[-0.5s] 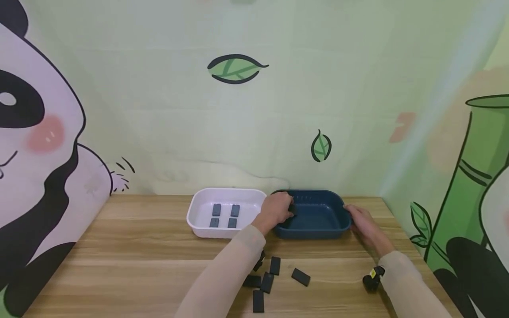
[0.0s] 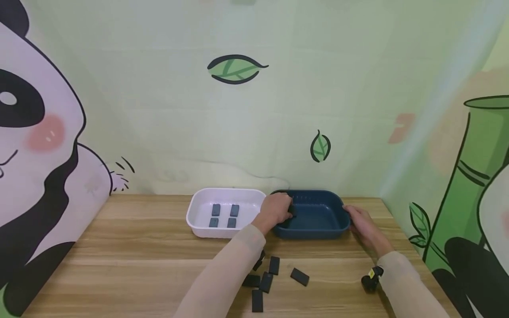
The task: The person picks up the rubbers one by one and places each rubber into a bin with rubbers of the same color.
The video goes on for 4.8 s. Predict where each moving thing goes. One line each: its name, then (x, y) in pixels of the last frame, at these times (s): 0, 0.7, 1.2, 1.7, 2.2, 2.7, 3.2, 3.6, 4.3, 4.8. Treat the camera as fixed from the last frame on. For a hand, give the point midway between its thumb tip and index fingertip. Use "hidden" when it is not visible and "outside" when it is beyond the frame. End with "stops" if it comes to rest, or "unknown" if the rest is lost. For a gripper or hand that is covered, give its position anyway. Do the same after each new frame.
black rectangular rubber: (274, 265) (274, 265) (274, 265) (274, 265) (274, 265) (274, 265) (275, 264) (274, 262) (275, 261) (291, 245)
left hand: (285, 206) (288, 205) (291, 189) (286, 206) (273, 247) (271, 255) (270, 256) (270, 255) (272, 254) (286, 238)

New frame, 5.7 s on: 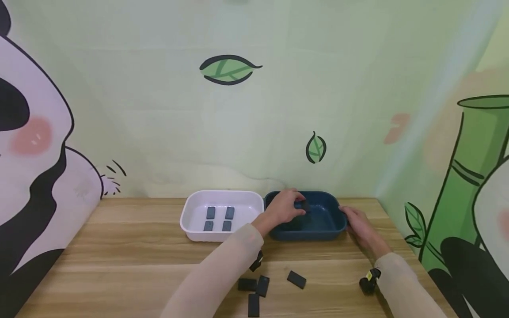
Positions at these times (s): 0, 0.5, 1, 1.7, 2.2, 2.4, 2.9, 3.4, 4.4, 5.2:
black rectangular rubber: (262, 286) (262, 286) (262, 286) (262, 286) (262, 286) (262, 286) (262, 286) (262, 286) (265, 279) (273, 272)
left hand: (298, 202) (297, 205) (296, 207) (295, 209) (296, 202) (288, 207) (267, 245) (261, 272) (262, 270) (271, 264)

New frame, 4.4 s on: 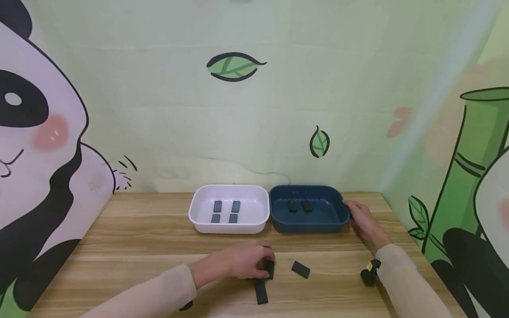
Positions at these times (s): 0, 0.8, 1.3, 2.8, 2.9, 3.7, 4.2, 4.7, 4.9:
black rectangular rubber: (270, 269) (278, 263) (291, 220) (295, 215) stops
left hand: (267, 261) (275, 255) (288, 216) (290, 212) (290, 212) (293, 199) (292, 235) (291, 260) (296, 262)

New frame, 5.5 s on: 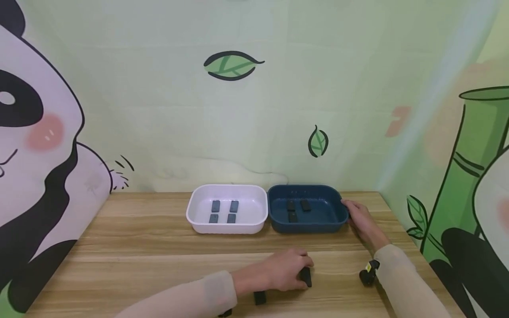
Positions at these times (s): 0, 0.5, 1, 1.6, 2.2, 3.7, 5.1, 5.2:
black rectangular rubber: (306, 276) (309, 266) (309, 210) (308, 214) (307, 217) stops
left hand: (302, 269) (302, 258) (303, 207) (301, 209) (301, 212) (302, 212) (283, 201) (280, 203)

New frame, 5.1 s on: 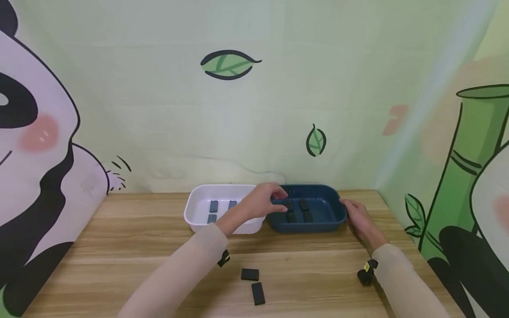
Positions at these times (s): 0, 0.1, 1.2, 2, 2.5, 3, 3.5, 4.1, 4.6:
black rectangular rubber: (250, 275) (250, 275) (250, 275) (257, 274) (256, 272) (258, 261) (264, 252) (296, 219) (307, 199)
left hand: (281, 200) (278, 202) (244, 254) (254, 265) (253, 264) (255, 253) (260, 245) (290, 217) (301, 196)

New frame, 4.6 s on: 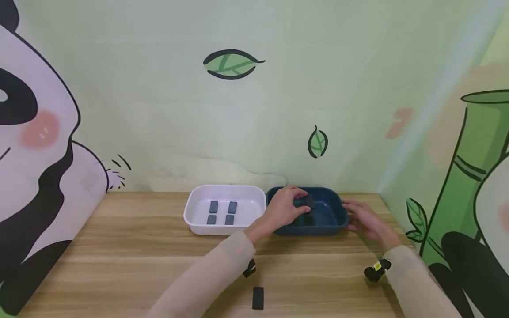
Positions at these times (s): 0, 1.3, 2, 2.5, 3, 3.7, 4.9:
black rectangular rubber: (308, 201) (315, 204) stops
left hand: (302, 198) (309, 200) (308, 203) (308, 202) (302, 196) (268, 252) (256, 288)

